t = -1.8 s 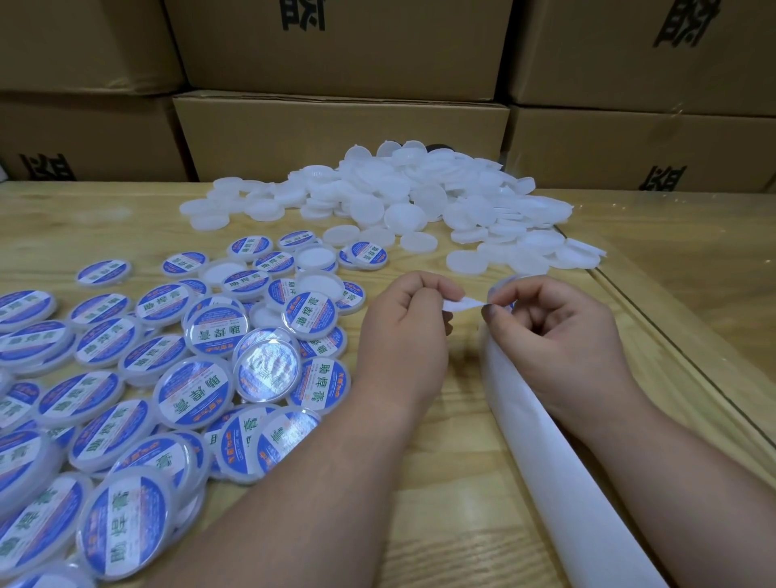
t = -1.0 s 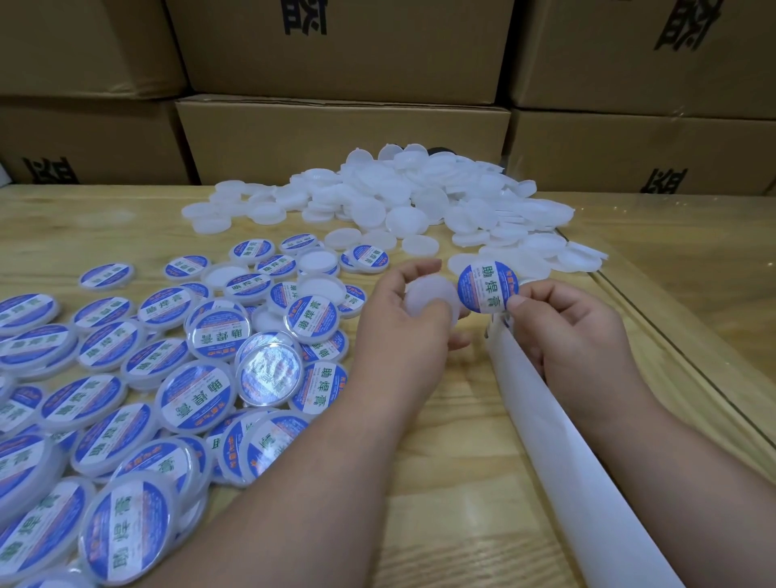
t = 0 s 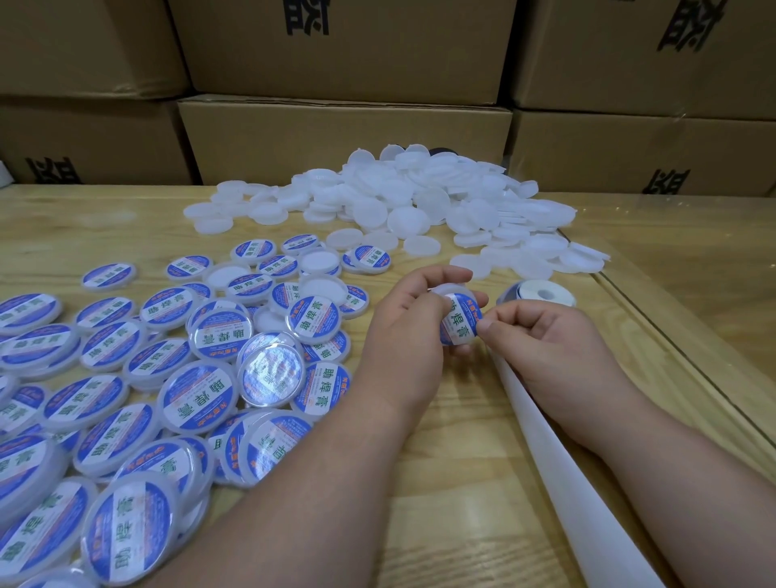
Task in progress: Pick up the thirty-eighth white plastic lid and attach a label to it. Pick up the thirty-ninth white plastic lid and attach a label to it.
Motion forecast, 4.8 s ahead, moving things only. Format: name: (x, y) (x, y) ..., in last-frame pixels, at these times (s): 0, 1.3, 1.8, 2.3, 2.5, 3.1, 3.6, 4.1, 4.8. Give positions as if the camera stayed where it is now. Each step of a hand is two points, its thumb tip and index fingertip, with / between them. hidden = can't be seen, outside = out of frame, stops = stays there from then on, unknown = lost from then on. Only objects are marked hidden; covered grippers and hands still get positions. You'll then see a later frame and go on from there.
white plastic lid: (453, 313) (428, 294) (378, 277) (324, 291) (327, 299) (335, 324) stops
white plastic lid: hidden hidden (428, 290) (428, 290) (428, 290) (428, 290) (469, 321) (468, 313) (453, 315)
round blue label: (460, 318) (436, 293) (379, 279) (324, 289) (327, 297) (335, 322) stops
left hand: (439, 304)/(470, 282) (426, 249)/(449, 257) (399, 295)/(360, 243) (350, 269)/(274, 244) (368, 283)/(267, 248) (480, 354)/(482, 274) (482, 348)/(479, 291) (477, 314)/(470, 331) (483, 312)/(486, 303)
right hand: (476, 323)/(471, 340) (495, 319)/(477, 320) (492, 322)/(478, 326) (493, 321)/(477, 322) (494, 322)/(476, 321) (517, 322)/(493, 315) (516, 321)/(495, 318) (504, 304)/(517, 341) (473, 326)/(472, 346)

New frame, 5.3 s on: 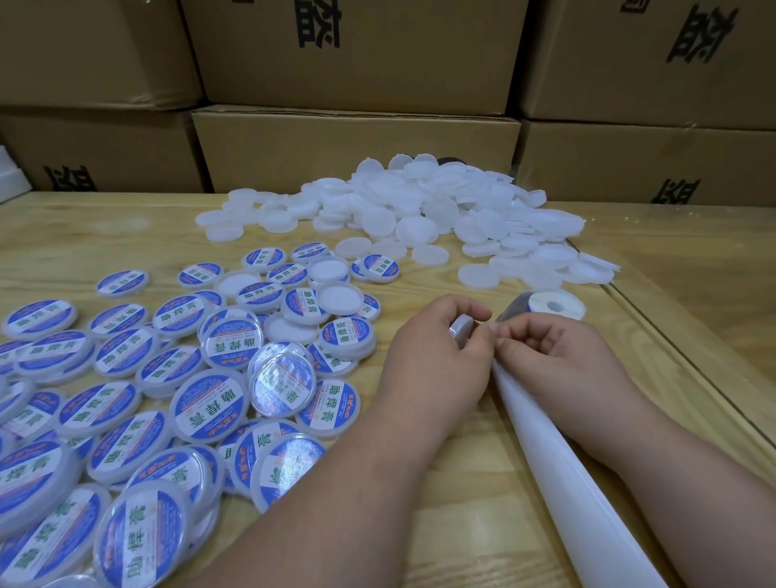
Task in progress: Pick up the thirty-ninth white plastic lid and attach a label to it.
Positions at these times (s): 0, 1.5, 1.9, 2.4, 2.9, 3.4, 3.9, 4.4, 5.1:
white plastic lid: (461, 327) (462, 328) (459, 326) (463, 329) (461, 328) (405, 307) (432, 315) (443, 317) (459, 319)
round blue label: hidden hidden hidden hidden (497, 325) (457, 302) (485, 320) (490, 301) (470, 322)
label roll with white backing strip: (542, 443) (542, 441) (542, 441) (561, 441) (552, 435) (552, 435) (545, 435) stops
left hand: (490, 321)/(490, 316) (488, 322)/(493, 313) (483, 321)/(494, 314) (504, 317)/(498, 312) (481, 326)/(494, 316) (426, 310)/(441, 288) (456, 323)/(476, 300) (446, 303)/(474, 298) (432, 304)/(472, 283)
right hand: (488, 339)/(482, 348) (487, 338)/(490, 343) (487, 344)/(495, 359) (495, 329)/(492, 334) (508, 338)/(512, 328) (525, 335)/(521, 329) (502, 330)/(501, 310) (503, 315)/(508, 315) (490, 320)/(491, 339)

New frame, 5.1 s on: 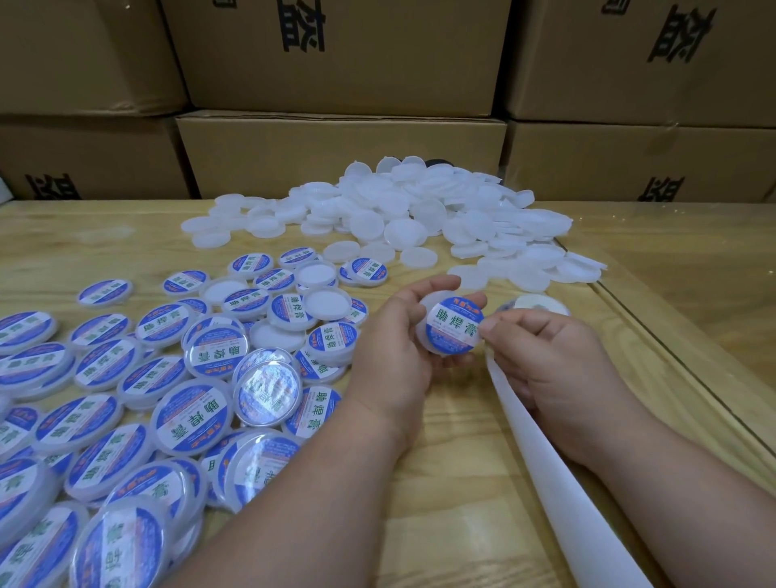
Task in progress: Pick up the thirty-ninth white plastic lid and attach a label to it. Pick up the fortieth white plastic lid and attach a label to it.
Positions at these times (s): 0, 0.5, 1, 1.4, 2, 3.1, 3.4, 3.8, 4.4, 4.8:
white plastic lid: (444, 323) (450, 324) (444, 320) (418, 307) (368, 289) (368, 322) stops
white plastic lid: (467, 278) (467, 278) (467, 278) (467, 278) (467, 278) (467, 278) (468, 297) (469, 326) (471, 379) (474, 384)
round blue label: (455, 325) (453, 326) (446, 320) (419, 307) (368, 288) (368, 320) stops
label roll with white backing strip: (532, 443) (530, 441) (528, 441) (511, 447) (525, 442) (543, 448) (542, 452) (551, 450) (544, 464) (551, 473)
left hand: (418, 308)/(457, 286) (441, 295)/(465, 284) (452, 302)/(456, 279) (444, 303)/(428, 275) (357, 274)/(385, 286) (494, 344)/(472, 289) (487, 302)/(470, 253) (492, 304)/(476, 311) (488, 370)/(447, 348) (501, 388)/(457, 354)
right hand: (476, 323)/(476, 342) (477, 322)/(466, 335) (482, 321)/(462, 327) (460, 350)/(440, 307) (478, 336)/(466, 327) (495, 318)/(505, 354) (499, 321)/(508, 354) (512, 310)/(538, 355) (509, 364)/(506, 368) (504, 353)/(506, 366)

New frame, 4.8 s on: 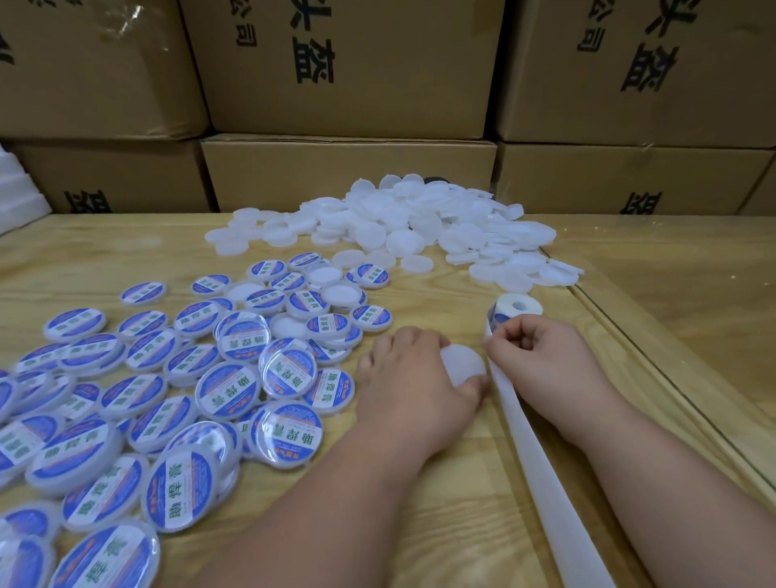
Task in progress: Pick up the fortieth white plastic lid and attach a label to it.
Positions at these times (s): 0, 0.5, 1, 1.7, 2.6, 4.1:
white plastic lid: (462, 365) (436, 337) (438, 338) (401, 322) (418, 329) (421, 325)
round blue label: hidden hidden (475, 336) (447, 315) (475, 304) (423, 325)
label roll with white backing strip: (523, 434) (538, 434) (517, 435) stops
left hand: (485, 370)/(449, 343) (439, 346)/(441, 339) (483, 338)/(460, 306) (418, 327)/(438, 299) (398, 308)/(427, 297) (434, 290)/(441, 293)
right hand: (488, 341)/(489, 352) (495, 354)/(486, 357) (478, 358)/(462, 360) (509, 335)/(497, 312) (492, 314)/(499, 327) (509, 305)/(492, 306)

